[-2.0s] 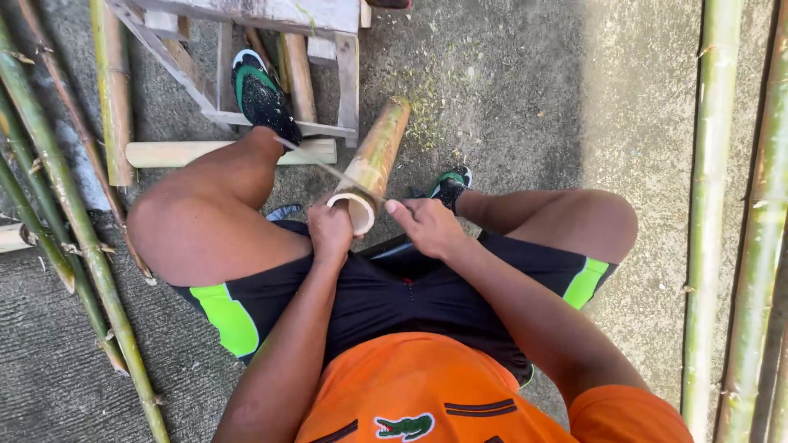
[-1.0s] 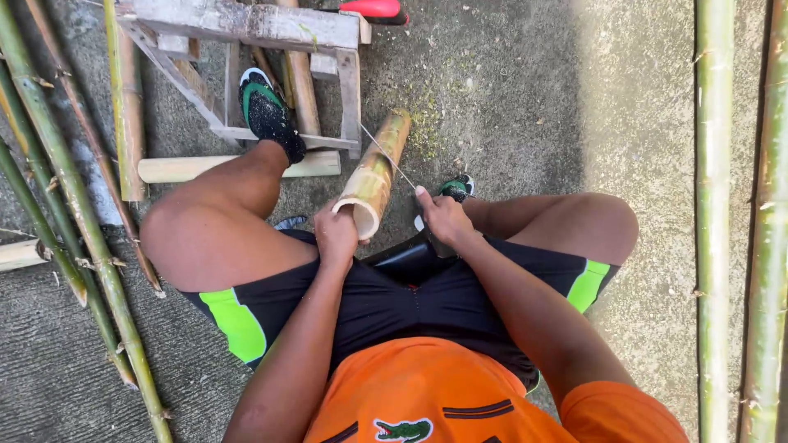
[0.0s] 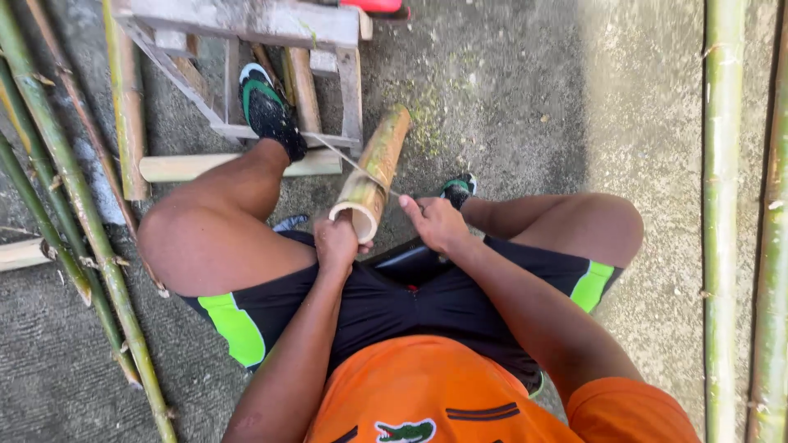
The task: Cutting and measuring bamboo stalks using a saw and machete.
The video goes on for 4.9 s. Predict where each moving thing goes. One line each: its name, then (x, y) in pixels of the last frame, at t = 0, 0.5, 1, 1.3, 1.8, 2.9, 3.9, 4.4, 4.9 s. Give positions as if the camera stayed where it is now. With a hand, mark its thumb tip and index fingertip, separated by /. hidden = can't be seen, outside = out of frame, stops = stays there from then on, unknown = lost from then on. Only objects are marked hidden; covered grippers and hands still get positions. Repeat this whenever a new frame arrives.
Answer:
machete: (358, 167) (361, 158) (362, 169) (361, 163) (351, 165) (334, 175) (331, 174) (320, 182) (332, 174)

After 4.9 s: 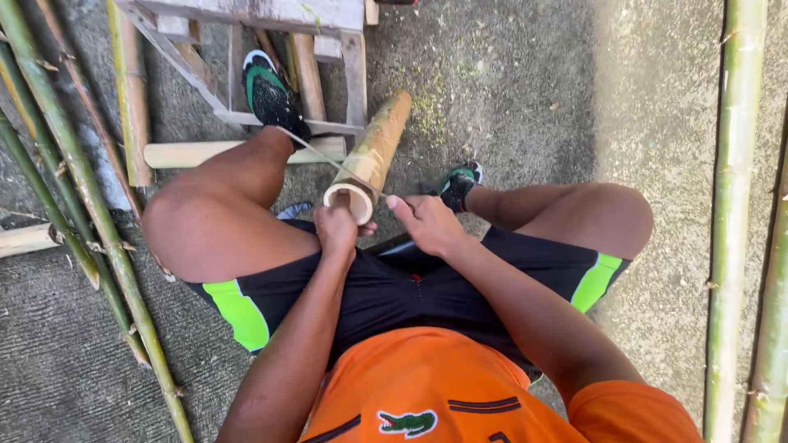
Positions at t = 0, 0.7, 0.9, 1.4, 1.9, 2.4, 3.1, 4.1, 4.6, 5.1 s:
machete: (340, 167) (362, 149) (368, 151) (362, 155) (364, 155) (360, 144) (352, 152) (335, 163) (344, 163) (353, 151)
left hand: (343, 190)/(359, 200) (344, 189)/(360, 199) (356, 194)/(363, 192) (359, 202)/(369, 193) (357, 207)/(368, 199) (352, 198)/(362, 190) stops

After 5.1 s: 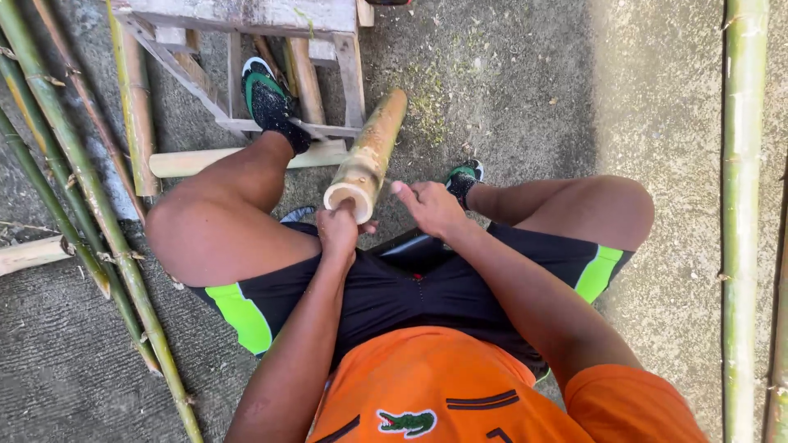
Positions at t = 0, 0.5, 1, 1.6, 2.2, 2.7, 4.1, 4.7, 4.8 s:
machete: (350, 156) (378, 143) (357, 170) (357, 162) (350, 180) (344, 179) (377, 148) (355, 157) (357, 162)
right hand: (396, 192)/(409, 205) (416, 174)/(430, 206) (404, 199)/(414, 213) (403, 191)/(418, 206) (404, 193)/(421, 208) (403, 195)/(419, 208) (412, 180)/(422, 208) (398, 197)/(413, 217) (401, 191)/(415, 213)

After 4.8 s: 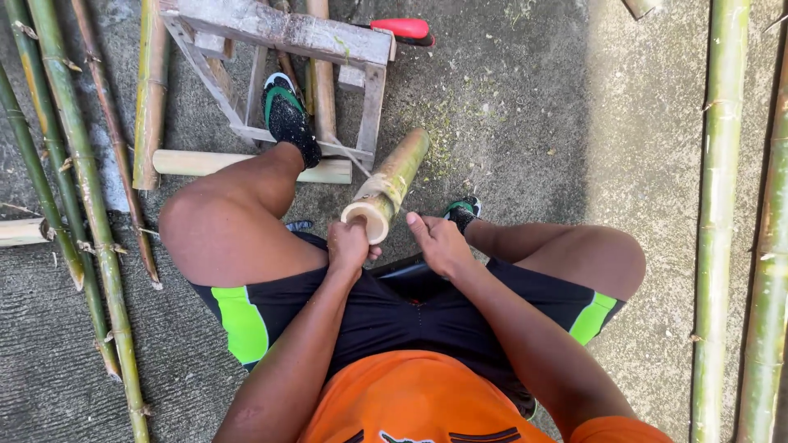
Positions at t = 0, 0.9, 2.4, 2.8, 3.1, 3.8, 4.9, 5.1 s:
short hollow bamboo tube: (388, 183) (387, 182) (392, 175) (387, 170) (385, 174) (379, 171) (380, 168) (384, 172)
machete: (369, 176) (351, 184) (376, 177) (395, 160) (355, 177) (377, 155) (347, 170) (365, 163)
right hand: (409, 209)/(418, 232) (407, 211)/(418, 231) (414, 213)/(421, 232) (420, 197)/(424, 222) (404, 210)/(411, 233) (402, 193)/(408, 215) (402, 194)/(409, 211) (404, 191)/(413, 209)

